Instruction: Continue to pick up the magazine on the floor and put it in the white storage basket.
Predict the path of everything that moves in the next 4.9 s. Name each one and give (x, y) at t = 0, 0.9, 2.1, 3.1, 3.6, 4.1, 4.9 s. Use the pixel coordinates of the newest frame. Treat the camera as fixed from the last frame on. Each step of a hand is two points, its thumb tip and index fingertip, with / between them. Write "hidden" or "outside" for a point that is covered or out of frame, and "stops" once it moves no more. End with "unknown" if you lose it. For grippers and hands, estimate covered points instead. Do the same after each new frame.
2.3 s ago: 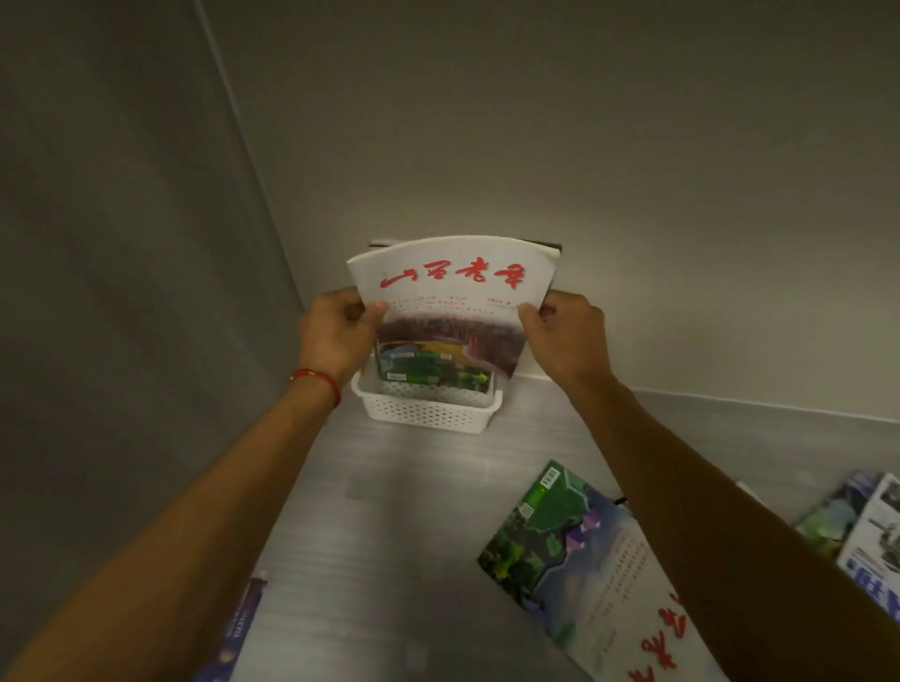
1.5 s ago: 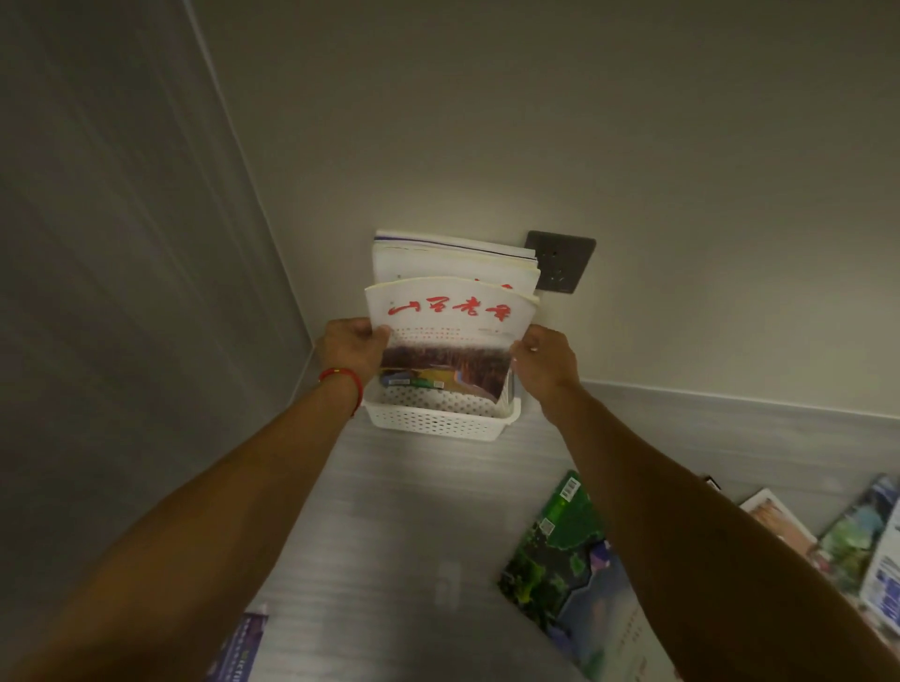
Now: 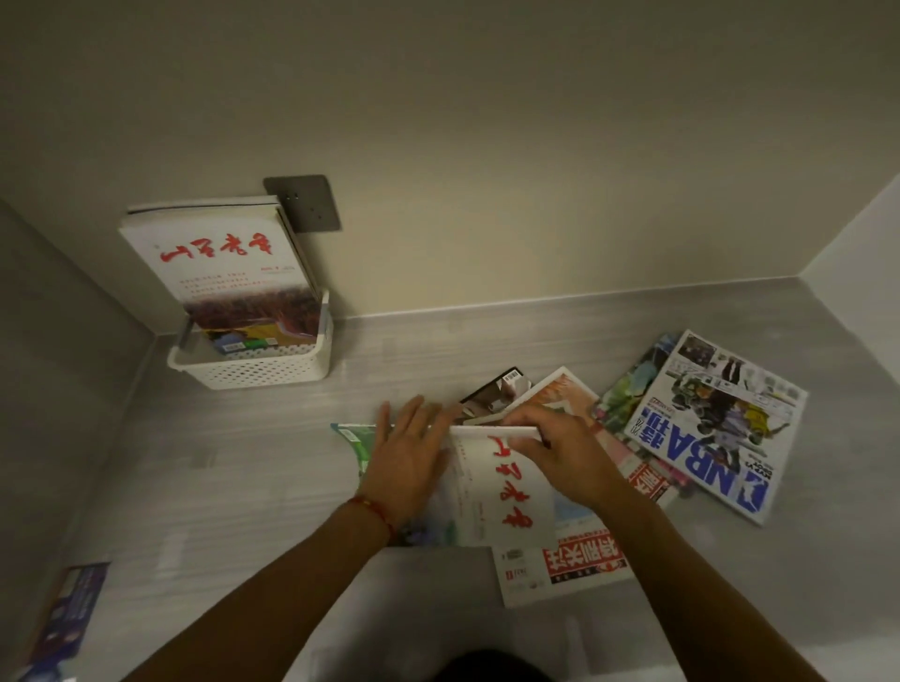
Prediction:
white calligraphy magazine with green lotus picture: (457, 485) (293, 339) (269, 298) (216, 288) stops
NBA magazine: (719, 420) (719, 420) (719, 420) (719, 420) (695, 412) (658, 414) (319, 321)
left hand: (451, 464)/(453, 415) (191, 344)/(194, 336) (174, 307)/(176, 302) (569, 464)/(592, 424) (605, 463)/(633, 439) (668, 388)/(678, 332) (207, 318)/(216, 303)
right hand: (509, 433)/(504, 432) (345, 323)/(353, 327) (299, 300)/(308, 277) (721, 461)/(770, 481) (757, 456)/(787, 443) (725, 362)/(720, 354) (369, 314)/(365, 308)

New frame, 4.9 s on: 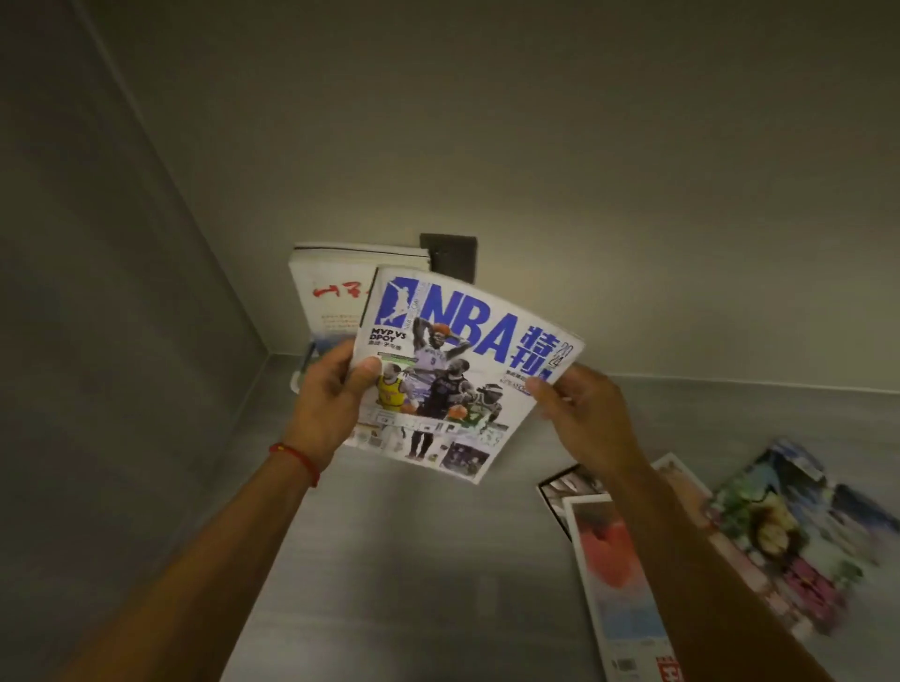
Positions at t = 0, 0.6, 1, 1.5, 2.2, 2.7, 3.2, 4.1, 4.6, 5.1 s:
NBA magazine: (453, 373) (353, 312) (365, 326) (365, 325) (364, 279) stops
red-titled magazine with red and blue sunset cover: (622, 584) (622, 584) (622, 584) (622, 584) (622, 584) (630, 595) (653, 569) (391, 351) (355, 343) (360, 329)
left hand: (378, 361)/(384, 347) (291, 314)/(297, 310) (304, 324)/(309, 328) (319, 346)/(323, 320) (512, 520)/(531, 475) (626, 629)/(651, 584) (633, 532)/(600, 470) (338, 355)/(344, 340) (306, 337)/(312, 342) (309, 355)/(311, 345)
right hand: (528, 381)/(525, 374) (406, 284)/(417, 288) (417, 301)/(422, 306) (427, 322)/(429, 314) (661, 575)/(665, 554) (706, 607)/(718, 602) (718, 542)/(695, 526) (443, 343)/(442, 336) (395, 328)/(403, 322) (446, 369)/(442, 350)

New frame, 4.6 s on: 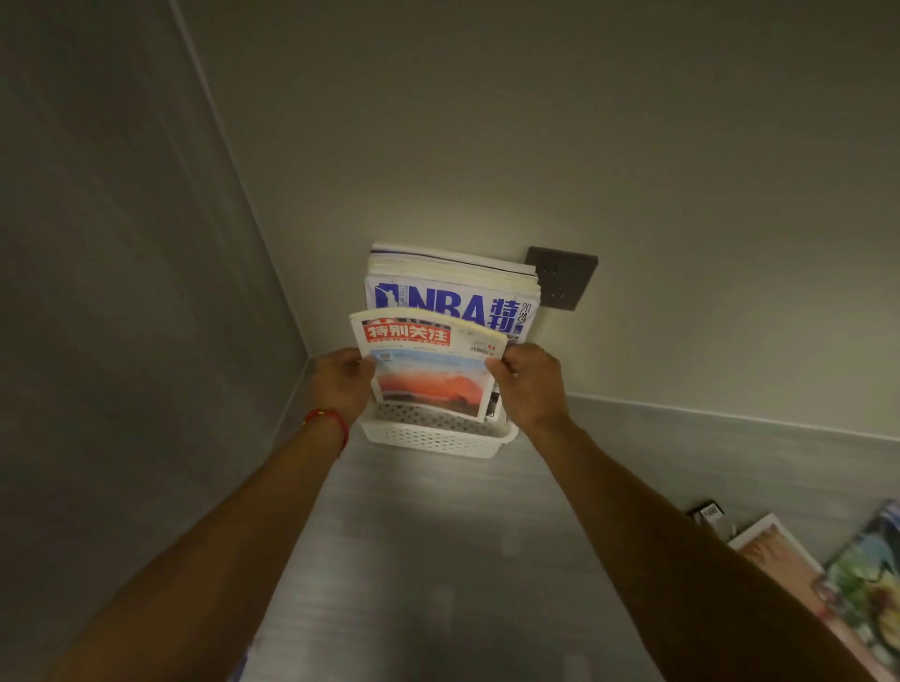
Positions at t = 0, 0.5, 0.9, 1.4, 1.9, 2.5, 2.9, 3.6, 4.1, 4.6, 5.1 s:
red-titled magazine with red and blue sunset cover: (429, 368) (439, 353) (439, 353) (439, 353) (439, 353) (439, 353) (439, 353) (439, 353) hidden hidden hidden
red-titled magazine with pink and orange cover: (787, 570) (787, 570) (787, 570) (764, 621) (754, 610) (616, 555) (490, 404) (433, 376) (440, 355) stops
black-bordered magazine with woman and reaching hands: (710, 520) (710, 520) (710, 520) (710, 520) (710, 520) (710, 520) (710, 520) (710, 520) (710, 520) (710, 520) outside
left hand: (374, 358)/(378, 363) (379, 381)/(379, 368) (557, 575)/(579, 524) outside/(737, 626) (694, 600)/(714, 567) (575, 527)/(586, 512) (426, 389)/(435, 375) (375, 368)/(376, 359) (390, 419)/(396, 386) (650, 643)/(677, 590) (731, 640)/(745, 567)
right hand: (487, 359)/(493, 350) (545, 414)/(541, 390) (789, 623)/(798, 605) outside outside/(830, 657) (729, 541)/(737, 499) (585, 415)/(581, 409) (498, 364)/(494, 366) (587, 494)/(586, 472) outside/(842, 658) outside

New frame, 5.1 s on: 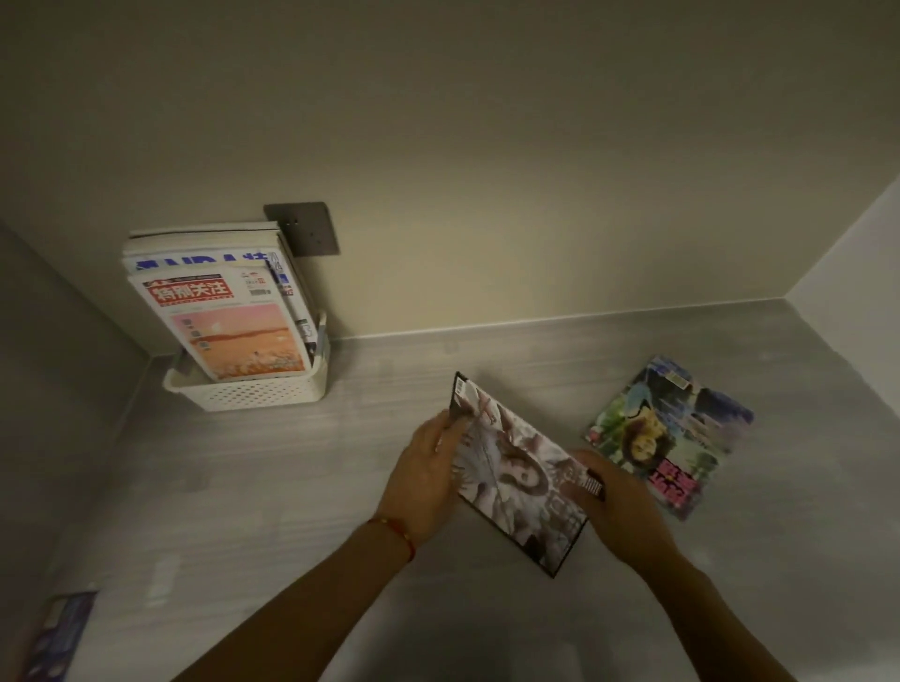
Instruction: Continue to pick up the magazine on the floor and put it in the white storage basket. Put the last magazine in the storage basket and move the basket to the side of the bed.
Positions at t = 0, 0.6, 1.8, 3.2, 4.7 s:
black-bordered magazine with woman and reaching hands: (517, 474) (377, 423) (231, 333) stops
colorful magazine with woman and pink title: (669, 433) (669, 433) (669, 433) (664, 435) (339, 434)
left hand: (453, 469)/(461, 414) (310, 430)/(314, 411) (174, 338)/(183, 331) (502, 509)/(514, 463) (302, 406)/(311, 408)
right hand: (563, 481)/(556, 465) (433, 387)/(472, 347) (275, 317)/(278, 331) (665, 464)/(715, 471) (401, 365)/(415, 352)

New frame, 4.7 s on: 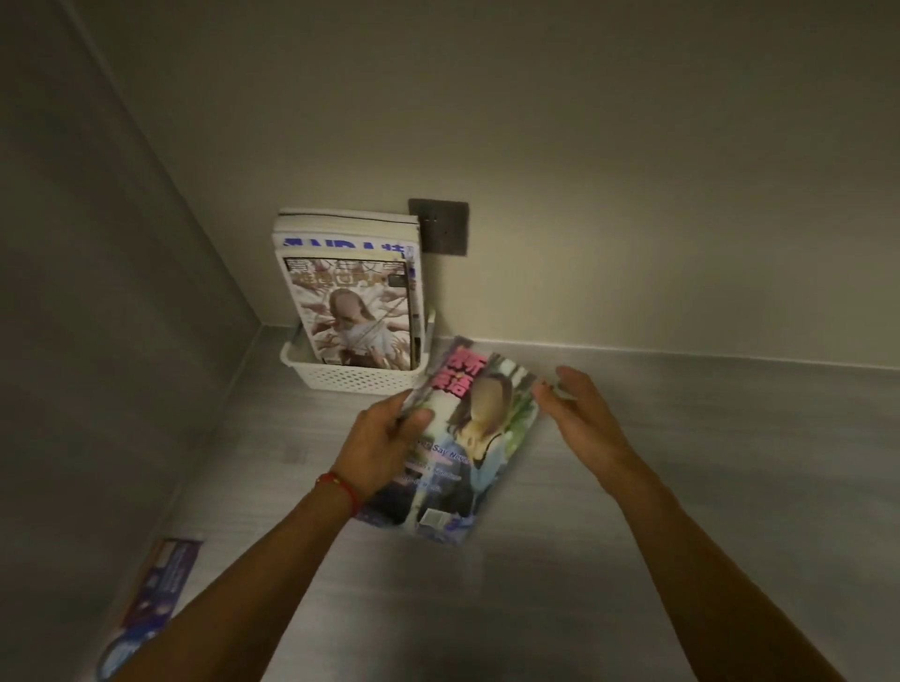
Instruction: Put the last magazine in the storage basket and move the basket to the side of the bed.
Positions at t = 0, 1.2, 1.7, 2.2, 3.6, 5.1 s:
NBA magazine: (349, 246) (349, 246) (349, 246) (359, 246) (71, 506) outside
colorful magazine with woman and pink title: (453, 440) (347, 308) (355, 313) (361, 313) (149, 553) (80, 587)
white perforated storage basket: (354, 375) (354, 375) (353, 375) (360, 378) (251, 581) (175, 625)
left hand: (432, 409)/(438, 411) (295, 314)/(303, 312) (322, 341)/(316, 309) (328, 331)/(326, 306) (143, 625)/(66, 637) (96, 677)/outside
right hand: (536, 384)/(544, 370) (405, 307)/(403, 306) (399, 344)/(432, 319) (381, 314)/(418, 305) (181, 510)/(187, 480) (130, 537)/(148, 478)

